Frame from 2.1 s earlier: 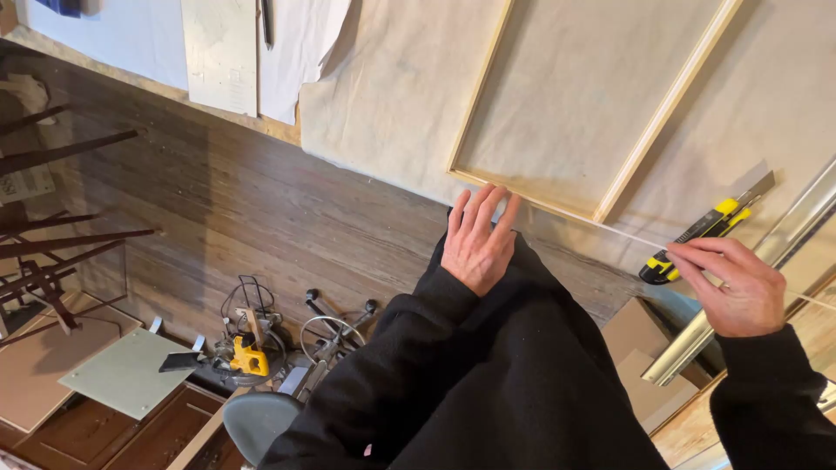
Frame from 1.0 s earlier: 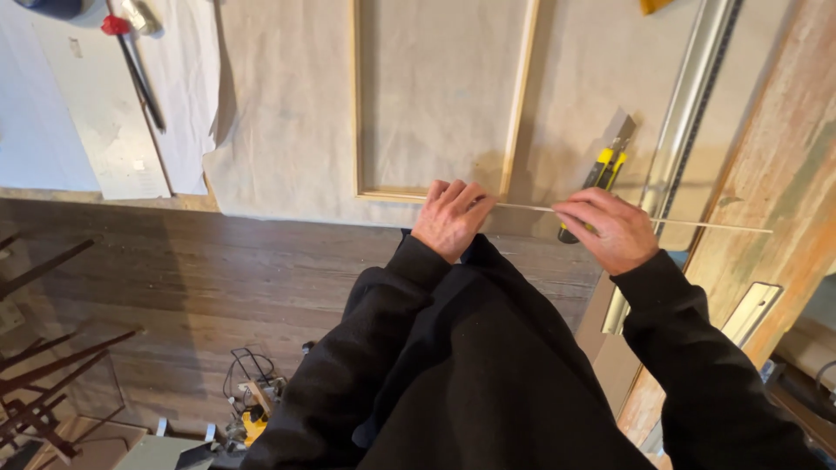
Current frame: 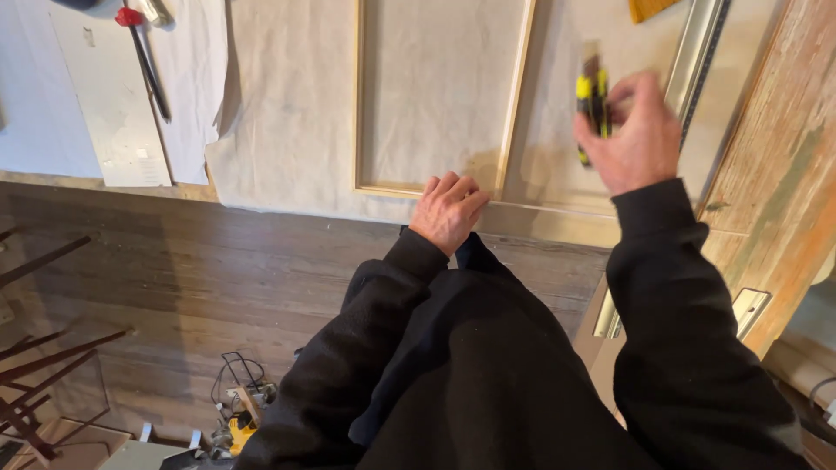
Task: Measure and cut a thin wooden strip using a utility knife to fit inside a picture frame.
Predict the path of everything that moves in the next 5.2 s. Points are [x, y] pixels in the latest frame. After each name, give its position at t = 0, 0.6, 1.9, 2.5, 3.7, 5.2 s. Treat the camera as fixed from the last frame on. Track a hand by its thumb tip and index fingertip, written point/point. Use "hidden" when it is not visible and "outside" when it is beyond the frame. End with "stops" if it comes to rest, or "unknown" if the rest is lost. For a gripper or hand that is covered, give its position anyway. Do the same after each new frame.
yellow and black utility knife: [592, 111] [569, 267] [507, 286] [477, 271] [478, 269] [540, 310]
right hand: [588, 115]/[621, 97] [600, 256]/[573, 231] [483, 285]/[525, 261] [470, 268]/[470, 252] [471, 267]/[467, 249] [517, 310]/[556, 301]

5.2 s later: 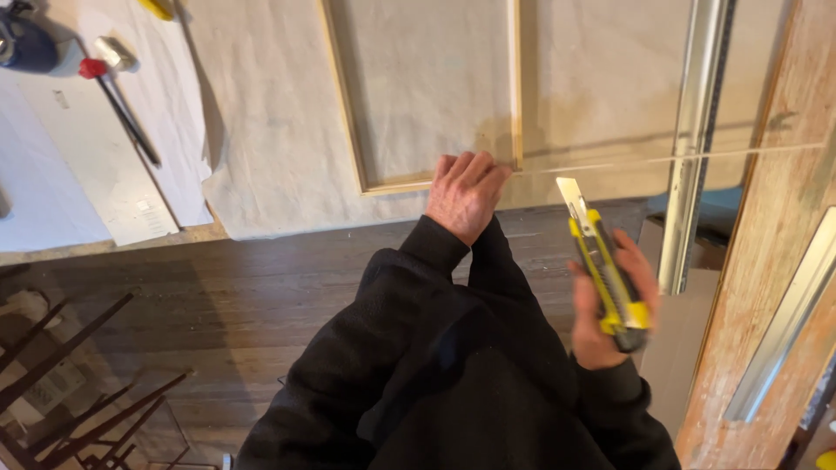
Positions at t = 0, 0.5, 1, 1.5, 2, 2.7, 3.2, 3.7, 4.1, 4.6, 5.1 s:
yellow and black utility knife: [605, 272] [611, 296] [585, 290] [544, 261] [537, 257] [534, 250] [532, 248] [536, 239] [540, 236] stops
long thin wooden strip: [594, 166] [602, 181] [592, 188] [588, 187] [587, 187] [591, 185] [600, 186] [609, 180] [612, 180] [610, 178] [620, 178]
left hand: [501, 170]/[503, 176] [507, 205]/[518, 195] [511, 208]/[522, 199] [515, 203]/[531, 200] [510, 202]/[532, 198] [514, 205]/[530, 199] [518, 204]/[535, 200] [526, 199]/[540, 201] [529, 198]/[539, 204] stops
right hand: [575, 277]/[618, 258] [601, 333]/[629, 288] [578, 319]/[608, 280] [535, 273]/[551, 241] [532, 268]/[545, 236] [529, 268]/[542, 232] [526, 265]/[546, 232] [530, 258]/[547, 233] [534, 255]/[548, 237] stops

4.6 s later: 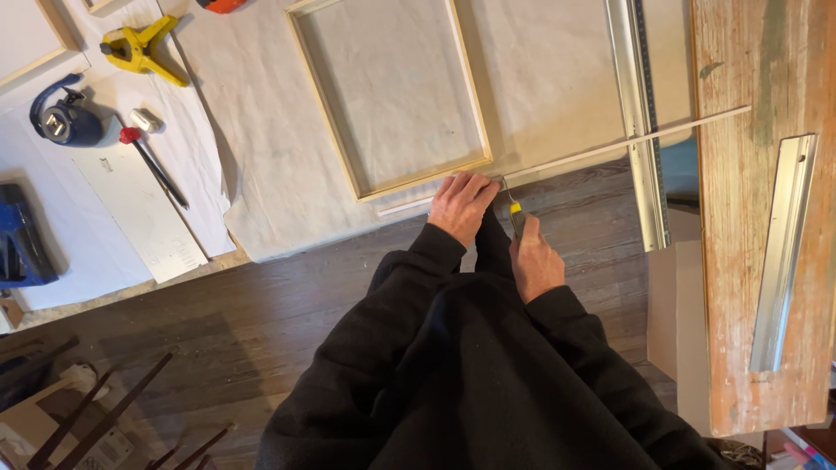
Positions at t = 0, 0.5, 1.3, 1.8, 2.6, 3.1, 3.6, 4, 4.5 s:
yellow and black utility knife: [517, 222] [519, 222] [554, 221] [559, 80] [572, 102] stops
long thin wooden strip: [566, 161] [574, 159] [645, 136] stops
short white-faced wooden strip: hidden hidden [437, 198] [444, 199] [485, 242] [337, 409] [200, 465] [124, 460] outside
left hand: [487, 183]/[498, 187] [486, 180]/[496, 184] [486, 182]/[492, 186] [493, 181]/[498, 185] [463, 224]/[461, 207] [305, 351]/[302, 328] [148, 437]/[146, 409] [83, 440]/[84, 404] outside
right hand: [516, 240]/[525, 221] [516, 240]/[526, 223] [540, 229]/[561, 215] [551, 100]/[569, 62] [449, 240]/[447, 211] [251, 381]/[243, 363] [123, 465]/[119, 434] outside outside

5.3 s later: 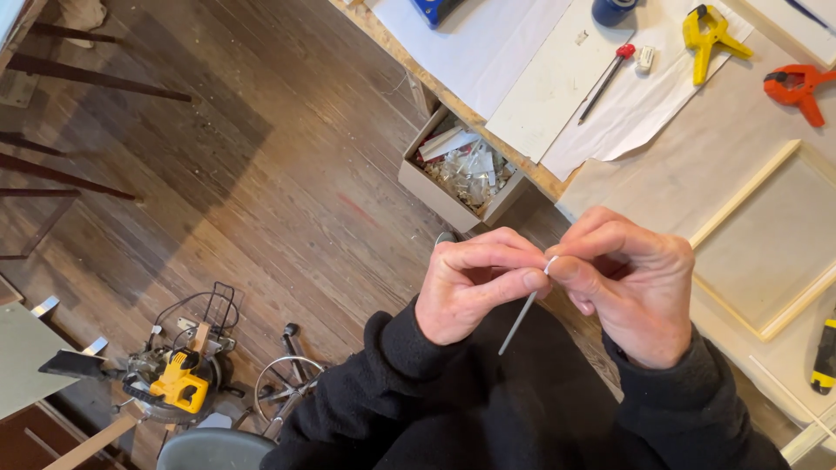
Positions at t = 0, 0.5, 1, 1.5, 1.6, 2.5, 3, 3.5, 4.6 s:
short white-faced wooden strip: [526, 307] [535, 306] [536, 303] [532, 324] [534, 327] [540, 326] [541, 333] [537, 310] [533, 314]
left hand: [538, 284]/[544, 272] [540, 272]/[551, 260] [539, 265]/[554, 257] [537, 260]/[556, 259] [538, 262]/[556, 262] [551, 276]/[568, 272] [554, 271]/[569, 271] [557, 267]/[562, 265] [563, 268]/[565, 260]
right hand: [555, 268]/[559, 265] [578, 251]/[563, 245] [572, 245]/[559, 244] [576, 243]/[561, 245] [569, 242]/[557, 246] [549, 284]/[574, 267] [574, 253]/[578, 262] [563, 251]/[572, 250] [608, 242]/[593, 231]

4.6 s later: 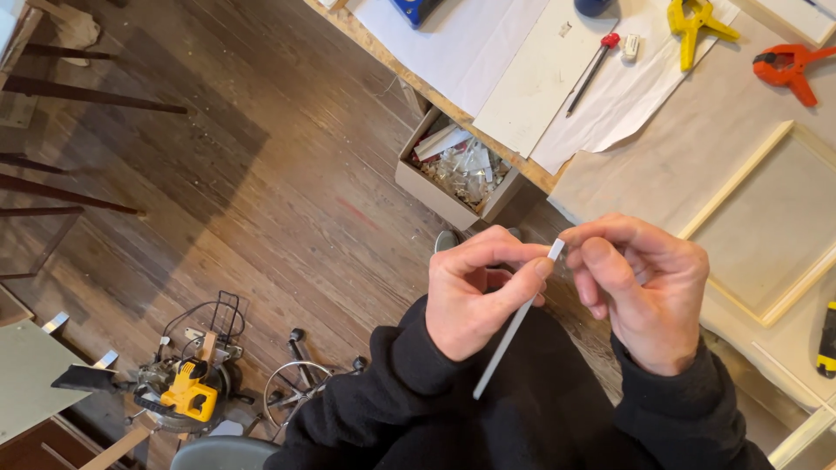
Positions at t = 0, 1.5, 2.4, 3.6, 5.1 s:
short white-faced wooden strip: [517, 320] [538, 261] [510, 323] [514, 332] [509, 324]
left hand: [545, 273]/[546, 265] [542, 262]/[545, 254] [533, 260]/[539, 245] [538, 270]/[549, 255] [532, 263]/[542, 255]
right hand: [589, 246]/[574, 235] [553, 244]/[548, 239] [541, 239]/[553, 227] [554, 256]/[578, 256] [561, 242]/[548, 235]

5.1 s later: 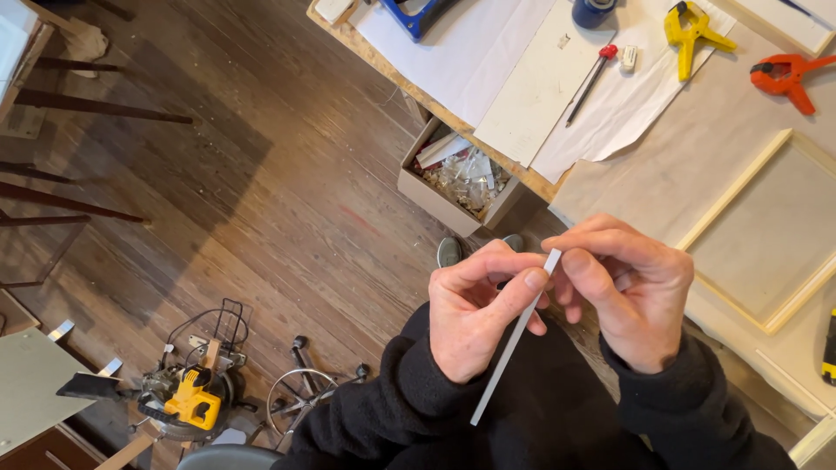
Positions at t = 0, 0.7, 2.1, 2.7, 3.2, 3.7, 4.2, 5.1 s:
short white-faced wooden strip: [515, 337] [534, 267] [520, 249] [461, 269] [398, 247] [235, 276] [261, 283] [276, 263]
left hand: [538, 277]/[547, 269] [538, 272]/[539, 259] [512, 259]/[526, 234] [469, 257]/[471, 234] [391, 232]/[383, 215] [200, 283]/[186, 282] [230, 288]/[220, 283] [260, 266]/[251, 260]
right hand: [566, 256]/[553, 249] [572, 270]/[546, 247] [539, 238]/[532, 217] [482, 236]/[481, 224] [428, 214]/[423, 212] [457, 176]/[459, 172] [467, 162]/[469, 161] [476, 179]/[478, 176]

